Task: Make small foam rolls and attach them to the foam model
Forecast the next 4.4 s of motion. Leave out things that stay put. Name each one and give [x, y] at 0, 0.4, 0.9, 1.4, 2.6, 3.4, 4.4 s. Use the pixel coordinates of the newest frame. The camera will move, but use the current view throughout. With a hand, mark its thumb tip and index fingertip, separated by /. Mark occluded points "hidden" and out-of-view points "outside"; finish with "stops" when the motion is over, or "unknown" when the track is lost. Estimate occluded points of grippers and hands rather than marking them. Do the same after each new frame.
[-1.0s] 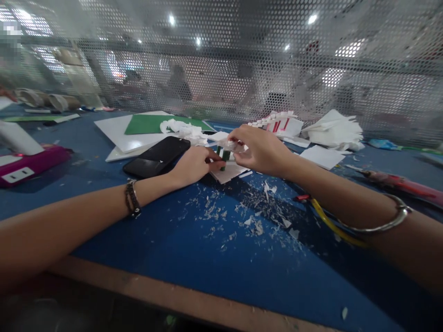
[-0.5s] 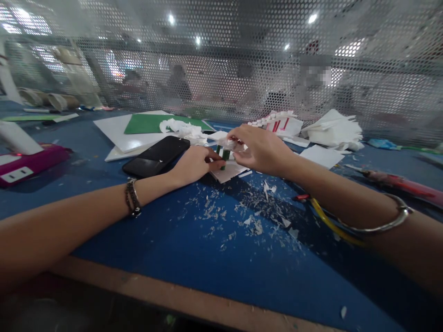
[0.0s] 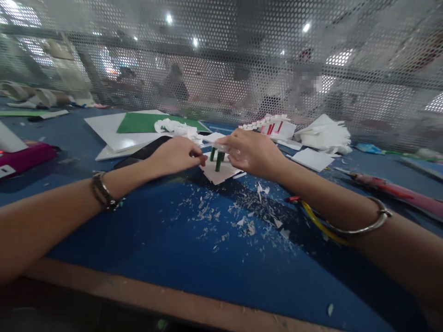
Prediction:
white foam model with green pillars: [219, 160] [219, 160] [221, 159] [241, 175] [262, 201] [262, 199] [257, 197]
left hand: [204, 159]/[200, 165] [196, 151]/[194, 156] [200, 161]/[202, 157] [205, 150]/[204, 145] [248, 202]/[264, 188] [233, 168]/[245, 145] [244, 191]/[233, 190]
right hand: [232, 155]/[217, 144] [232, 155]/[217, 144] [234, 154]/[218, 142] [266, 168]/[245, 151] [295, 209]/[275, 163] [329, 180]/[294, 155] [394, 147]/[360, 152]

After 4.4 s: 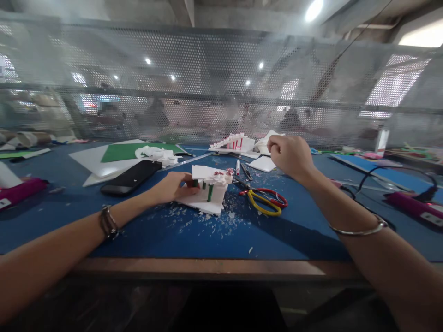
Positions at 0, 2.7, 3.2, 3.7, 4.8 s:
white foam model with green pillars: [207, 190] [205, 170] [207, 173] [206, 171] [207, 175]
white foam model with pink-tipped rolls and red pillars: [233, 144] hidden hidden hidden [227, 136]
left hand: [200, 189]/[197, 191] [203, 181]/[203, 177] [201, 184]/[201, 179] [204, 183]/[203, 178] [200, 189]/[206, 179]

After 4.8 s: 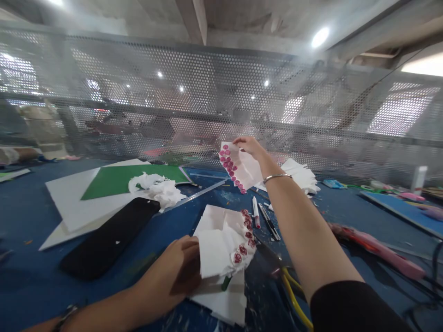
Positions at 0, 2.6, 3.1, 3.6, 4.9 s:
white foam model with pink-tipped rolls and red pillars: [240, 167] [229, 175] [229, 184] [223, 183] [220, 173]
right hand: [232, 140]/[231, 140] [235, 166]/[237, 164] [239, 190]/[236, 184] [235, 196]/[232, 191] [227, 165]/[229, 166]

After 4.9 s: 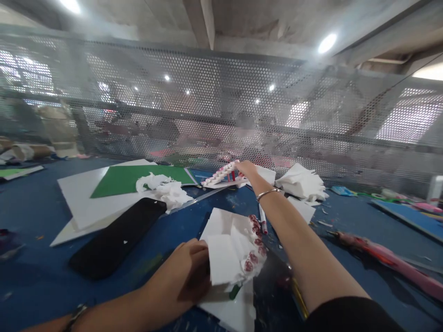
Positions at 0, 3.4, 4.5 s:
white foam model with pink-tipped rolls and red pillars: [226, 176] hidden [235, 184]
left hand: [213, 284]/[226, 269] [216, 279]/[232, 259] [216, 279]/[227, 261]

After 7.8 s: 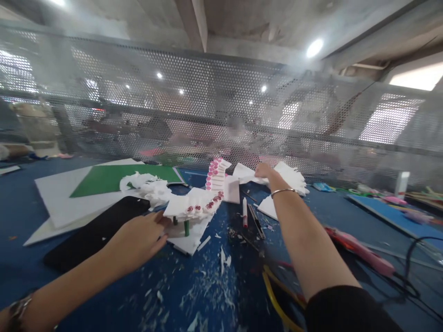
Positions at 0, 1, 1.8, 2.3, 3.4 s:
white foam model with green pillars: [190, 218] [177, 319] stops
thin white foam sheet: [246, 173] [260, 234] [229, 236] [234, 259] outside
left hand: [163, 232]/[167, 229] [254, 250]/[248, 248] [205, 230]/[215, 228] [207, 230]/[227, 196] outside/[218, 293]
right hand: [250, 174]/[252, 172] [275, 255]/[262, 250] [284, 310]/[283, 214] [279, 290]/[258, 283] outside/[226, 282]

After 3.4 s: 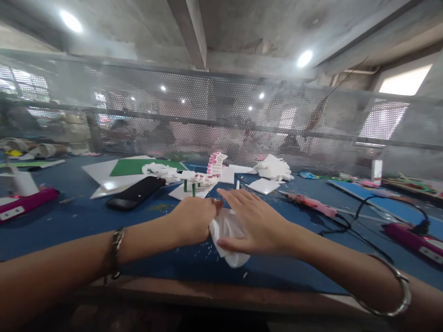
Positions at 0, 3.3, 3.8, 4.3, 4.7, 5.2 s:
thin white foam sheet: [230, 238] hidden [296, 208] [227, 190] [231, 199] [230, 202]
small white foam strip: hidden hidden [200, 225] [188, 201] stops

